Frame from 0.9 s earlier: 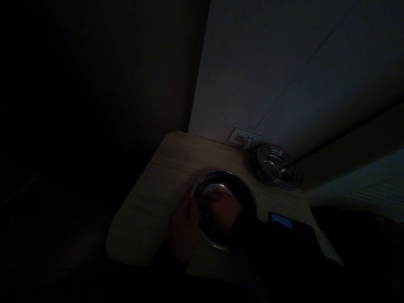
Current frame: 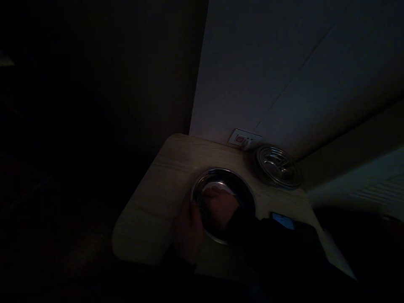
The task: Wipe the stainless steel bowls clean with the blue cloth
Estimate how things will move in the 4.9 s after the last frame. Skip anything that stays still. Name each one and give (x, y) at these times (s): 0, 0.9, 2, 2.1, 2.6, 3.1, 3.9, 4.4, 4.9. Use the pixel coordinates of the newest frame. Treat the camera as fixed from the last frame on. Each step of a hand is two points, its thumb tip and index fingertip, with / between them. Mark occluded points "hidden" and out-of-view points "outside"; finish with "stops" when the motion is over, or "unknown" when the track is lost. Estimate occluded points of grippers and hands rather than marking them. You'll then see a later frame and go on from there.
blue cloth: (207, 211) (211, 220) (203, 206) (204, 211) (212, 227) (210, 216) (206, 210) (207, 214) (208, 220)
left hand: (193, 201)/(192, 191) (194, 203)/(188, 201) (191, 195)/(192, 185) (191, 195)/(191, 185) (191, 195)/(192, 185) (193, 197)/(195, 186) stops
right hand: (205, 209)/(202, 207) (209, 218)/(201, 218) (206, 205)/(200, 203) (206, 209)/(200, 206) (210, 219)/(204, 217) (211, 214)/(204, 211) (208, 202)/(202, 201) (209, 207)/(203, 203) (211, 214)/(203, 210)

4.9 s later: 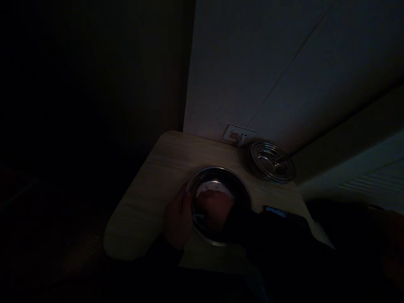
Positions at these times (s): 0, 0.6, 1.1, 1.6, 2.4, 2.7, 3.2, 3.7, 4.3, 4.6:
blue cloth: (202, 215) (200, 195) (204, 197) (210, 220) (207, 210) (211, 222) (216, 227) (214, 226) (204, 204) (204, 198)
left hand: (188, 192)/(189, 183) (188, 192)/(190, 181) (189, 193)/(192, 182) (190, 195)/(192, 184) (191, 195)/(193, 184) (191, 195)/(193, 185) (192, 195)/(194, 184) (192, 196)/(194, 186) (191, 198)/(192, 188) (192, 200)/(191, 189)
right hand: (205, 210)/(197, 206) (204, 195)/(198, 191) (208, 197)/(203, 194) (210, 206)/(204, 203) (209, 204)/(204, 201) (212, 211)/(206, 209) (220, 220)/(212, 218) (215, 217)/(208, 213) (209, 202)/(203, 197) (210, 201)/(206, 197)

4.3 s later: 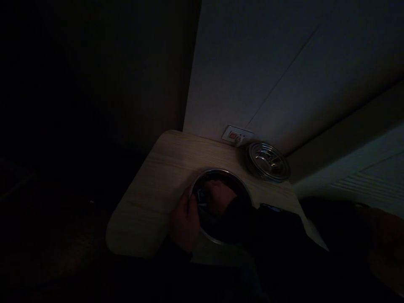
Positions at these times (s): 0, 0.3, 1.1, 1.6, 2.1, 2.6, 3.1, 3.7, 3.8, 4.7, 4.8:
large stainless steel bowl: (221, 206) (220, 204) (221, 209) (222, 209) (220, 207) (223, 207) (226, 212) (224, 207) (224, 207) (221, 197) (220, 197)
blue cloth: (204, 202) (204, 196) (205, 213) (207, 219) (210, 205) (212, 210) (217, 222) (206, 200) (208, 214) (203, 192) (203, 194)
right hand: (209, 200)/(203, 195) (210, 199)/(206, 195) (208, 206)/(202, 201) (206, 216)/(200, 209) (214, 209)/(208, 191) (214, 218)/(208, 219) (214, 224)/(211, 223) (208, 193)/(206, 193) (207, 207)/(204, 207) (205, 187)/(202, 186) (204, 186)/(201, 186)

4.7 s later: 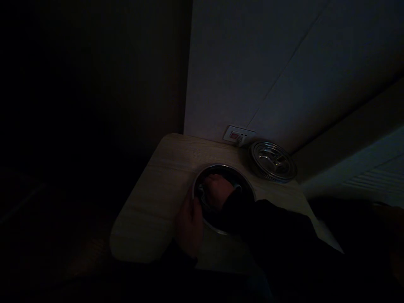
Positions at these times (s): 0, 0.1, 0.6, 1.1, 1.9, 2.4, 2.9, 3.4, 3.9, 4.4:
large stainless steel bowl: (223, 200) (222, 200) (226, 203) (225, 205) (221, 204) (223, 209) (221, 207) (220, 204) (220, 204) (225, 207)
blue cloth: (205, 195) (205, 196) (221, 219) (214, 213) (205, 208) (211, 221) (204, 217) (207, 190) (215, 223) (225, 221)
left hand: (195, 199)/(196, 188) (195, 197)/(193, 188) (196, 188)/(197, 179) (194, 190)/(195, 181) (193, 197)/(193, 187) (193, 185)/(195, 180) (190, 189)/(193, 182) (190, 195)/(191, 185) (189, 200)/(188, 190) (195, 190)/(194, 180)
right hand: (207, 190)/(204, 188) (206, 189)/(203, 188) (221, 217)/(216, 218) (211, 208)/(208, 205) (205, 209)/(202, 203) (211, 220)/(204, 221) (205, 212)/(201, 209) (208, 185)/(206, 180) (215, 221)/(210, 220) (224, 219)/(220, 219)

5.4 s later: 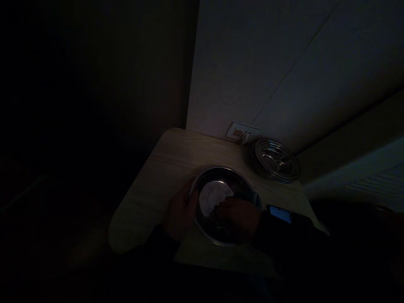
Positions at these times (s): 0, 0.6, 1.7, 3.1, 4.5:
blue cloth: (222, 221) (211, 218) (203, 213) (198, 203) (227, 214)
left hand: (197, 190)/(198, 177) (192, 193)/(191, 181) (188, 192)/(190, 181) (190, 181)/(185, 179) (191, 203)/(189, 189)
right hand: (222, 221)/(218, 222) (209, 210)/(206, 209) (203, 206)/(199, 202) (200, 200)/(195, 196) (225, 219)/(220, 216)

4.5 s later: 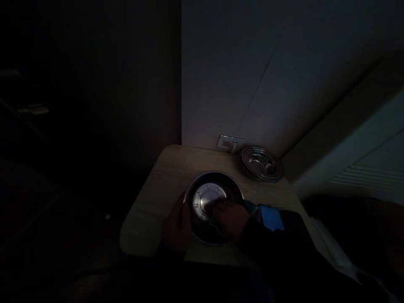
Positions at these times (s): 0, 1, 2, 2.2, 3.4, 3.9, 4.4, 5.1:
blue cloth: (219, 214) (247, 228) (241, 228) (242, 228) (245, 225) (225, 228) (210, 226) (235, 225)
left hand: (185, 203)/(185, 193) (182, 209)/(178, 198) (188, 214)/(185, 202) (187, 215)/(184, 204) (187, 216)/(182, 209) (189, 214)/(186, 209) (185, 213)/(182, 209) (187, 212)/(183, 206)
right hand: (217, 217)/(214, 216) (255, 216)/(249, 212) (227, 236)/(220, 222) (229, 234)/(220, 222) (220, 234)/(214, 233) (214, 236)/(206, 230) (206, 233)/(198, 226) (218, 235)/(211, 230)

